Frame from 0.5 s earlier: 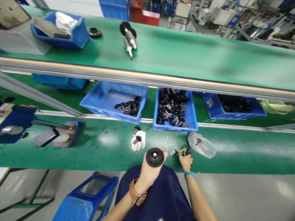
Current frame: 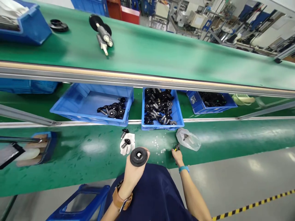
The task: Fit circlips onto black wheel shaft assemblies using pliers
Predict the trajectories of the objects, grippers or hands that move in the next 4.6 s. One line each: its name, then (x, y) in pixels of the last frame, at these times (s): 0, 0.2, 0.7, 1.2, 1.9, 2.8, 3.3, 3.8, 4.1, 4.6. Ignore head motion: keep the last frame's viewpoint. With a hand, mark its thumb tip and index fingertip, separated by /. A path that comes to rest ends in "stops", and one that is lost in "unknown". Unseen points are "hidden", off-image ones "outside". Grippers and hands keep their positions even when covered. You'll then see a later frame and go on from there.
black wheel shaft assembly: (139, 157) (140, 156) (141, 159) (137, 157) (142, 156) (145, 160) stops
yellow-handled circlip pliers: (177, 149) (173, 151) (161, 162) (167, 149) (164, 151) stops
black-handled circlip pliers: (178, 147) (178, 147) (178, 147) (178, 147) (175, 147) (162, 163) stops
left hand: (149, 153)/(148, 153) (149, 153)/(148, 151) (149, 157)/(150, 154) (147, 154)/(146, 151) (151, 154)/(150, 151) (149, 160)/(152, 156) stops
right hand: (171, 148)/(173, 148) (170, 146)/(169, 149) (167, 167)/(164, 157) (164, 150)/(167, 149) (172, 150)/(171, 151) (169, 164)/(165, 158) (169, 163)/(165, 158) (169, 162)/(165, 157) (172, 162)/(167, 159) (171, 163)/(165, 156)

